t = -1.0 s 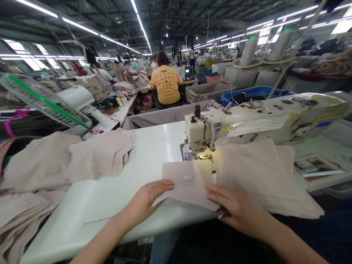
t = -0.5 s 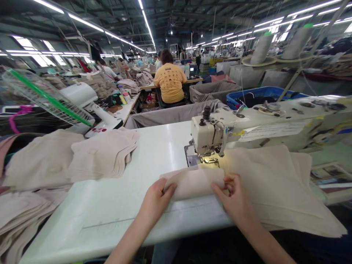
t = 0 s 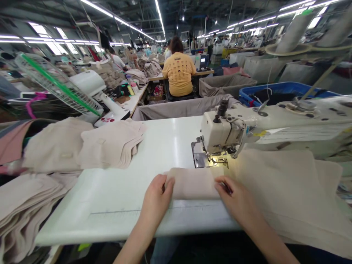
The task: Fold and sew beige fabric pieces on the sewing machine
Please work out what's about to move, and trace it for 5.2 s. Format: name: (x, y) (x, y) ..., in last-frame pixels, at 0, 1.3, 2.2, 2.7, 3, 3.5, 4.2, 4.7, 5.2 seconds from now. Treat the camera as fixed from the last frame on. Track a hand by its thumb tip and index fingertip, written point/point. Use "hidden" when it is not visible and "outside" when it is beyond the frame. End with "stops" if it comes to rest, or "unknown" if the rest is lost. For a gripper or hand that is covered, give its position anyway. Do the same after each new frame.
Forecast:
beige fabric piece: (195, 183) (194, 190) (195, 188) (191, 187) (191, 187) (190, 187) (197, 172) (202, 161) (201, 160)
small dark thread snips: (226, 188) (227, 191) (228, 190) (225, 188) (225, 188) (225, 188) (216, 190) (214, 188) (213, 187)
left hand: (172, 179)/(173, 185) (165, 187)/(172, 183) (166, 185)/(172, 182) (167, 182)/(170, 183) (167, 181)/(170, 181) (167, 181)/(170, 181) (186, 157)/(182, 159) (203, 151)/(204, 146) (203, 151)/(207, 146)

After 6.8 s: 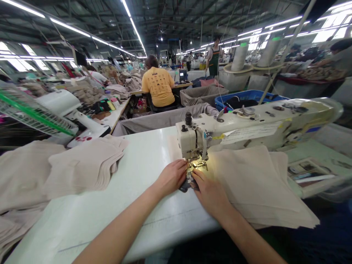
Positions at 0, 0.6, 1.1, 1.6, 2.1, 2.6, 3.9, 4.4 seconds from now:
beige fabric piece: (177, 150) (176, 150) (174, 149) (165, 186) (165, 176) (164, 165) (166, 196) (173, 189)
small dark thread snips: (194, 186) (194, 185) (195, 184) (199, 194) (196, 186) (195, 184) (203, 187) (198, 199)
left hand: (187, 172)/(192, 168) (188, 173)/(192, 168) (187, 173)/(191, 167) (193, 197)/(197, 186) (192, 187)/(193, 180) (189, 172)/(191, 168) (172, 181)/(179, 181) (155, 181)/(152, 182)
right hand: (195, 185)/(190, 174) (195, 185)/(191, 174) (196, 185)/(191, 175) (204, 195)/(195, 186) (200, 184)/(195, 180) (197, 183)/(193, 179) (204, 186)/(198, 177) (207, 203)/(191, 195)

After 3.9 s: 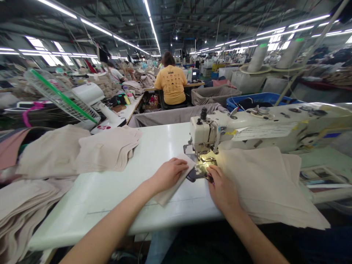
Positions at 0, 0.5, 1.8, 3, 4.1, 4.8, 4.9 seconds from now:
beige fabric piece: (175, 181) (181, 176) (174, 167) (175, 152) (176, 151) (200, 204) (202, 203)
small dark thread snips: (210, 178) (205, 189) (205, 179) (202, 178) (201, 178) (202, 182) (203, 183)
left hand: (181, 169)/(187, 170) (166, 167)/(163, 169) (198, 171)/(201, 163) (197, 163)/(200, 161) (195, 163)/(199, 158) (193, 171)/(199, 169) (195, 172)/(200, 167)
right hand: (211, 177)/(206, 169) (213, 192)/(198, 184) (212, 179)/(200, 173) (209, 177)/(199, 169) (206, 177)/(198, 169) (202, 180)/(199, 175) (202, 182)/(199, 176)

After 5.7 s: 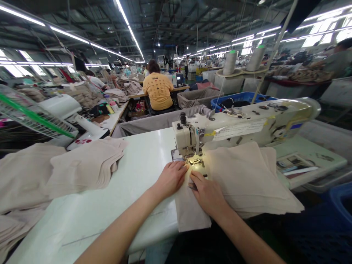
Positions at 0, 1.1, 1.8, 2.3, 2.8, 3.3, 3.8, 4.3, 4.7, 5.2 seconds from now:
beige fabric piece: (190, 199) (187, 180) (186, 175) (186, 177) (185, 176) (180, 171) (168, 140) (169, 116) hidden hidden
beige fabric piece: (239, 172) (239, 172) (239, 172) (239, 172) (239, 172) (239, 172) (239, 172) (238, 175) (239, 174) (190, 194)
small dark thread snips: (193, 186) (199, 182) (198, 190) (197, 190) (196, 190) (197, 190) (199, 193) (228, 195) (225, 194) (218, 225)
left hand: (183, 176)/(189, 168) (184, 175)/(189, 170) (183, 180)/(189, 173) (182, 180)/(189, 173) (182, 180)/(188, 173) (182, 182)/(184, 172) (167, 170)/(171, 161) (171, 166)/(173, 159) (186, 179)/(194, 171) (161, 202)/(172, 197)
right hand: (192, 185)/(188, 179) (202, 184)/(195, 177) (201, 191)/(193, 182) (201, 191)/(193, 182) (200, 192)/(193, 181) (201, 189)/(194, 180) (203, 192)/(194, 184) (227, 193)/(222, 189) (225, 192)/(218, 190) (209, 255)/(196, 208)

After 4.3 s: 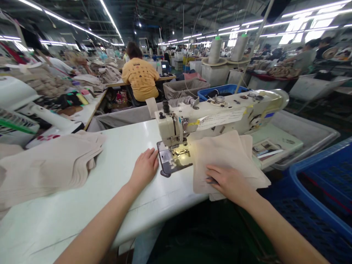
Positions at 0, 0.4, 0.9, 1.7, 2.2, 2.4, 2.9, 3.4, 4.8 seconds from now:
beige fabric piece: (220, 161) (220, 161) (174, 183) (156, 177) (154, 178) (154, 180) (155, 179) (154, 179) (154, 175)
small dark thread snips: (211, 180) (208, 180) (201, 207) (188, 177) (187, 177) (188, 178) (189, 179) (188, 177) (188, 174)
left hand: (157, 159)/(159, 152) (172, 170)/(179, 161) (147, 194)/(157, 188) (140, 180)/(142, 188) (133, 184)/(123, 174) (131, 187)/(130, 185) (134, 186)/(140, 185) (133, 186)/(139, 183) (134, 183)/(139, 184)
right hand: (210, 179)/(206, 176) (209, 178)/(202, 177) (193, 235)/(182, 195) (179, 177)/(181, 179) (178, 178)/(179, 178) (178, 178)/(179, 178) (179, 178)/(181, 179) (178, 176)/(180, 178) (178, 172)/(179, 175)

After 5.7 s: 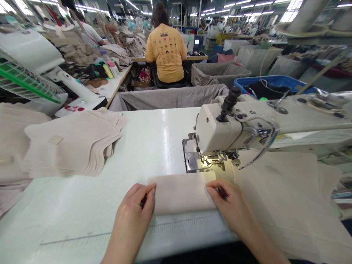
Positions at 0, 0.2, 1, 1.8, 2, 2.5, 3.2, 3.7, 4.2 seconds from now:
beige fabric piece: (181, 193) (181, 193) (195, 174) (195, 165) (193, 163) (194, 162) (190, 148) (190, 145) (189, 139)
small dark thread snips: (222, 193) (220, 192) (208, 193) (205, 193) (203, 192) (204, 191) (204, 191) (203, 184) (203, 187)
left hand: (153, 189)/(157, 189) (155, 190)/(158, 189) (193, 162)/(184, 146) (198, 155)/(199, 144) unknown
right hand: (210, 187)/(206, 190) (209, 186)/(206, 190) (204, 192)/(205, 186) (203, 191)/(203, 184) (202, 190)/(201, 184) (203, 188)/(202, 183) (206, 189)/(201, 178) (204, 184)/(200, 170) (205, 186)/(199, 174)

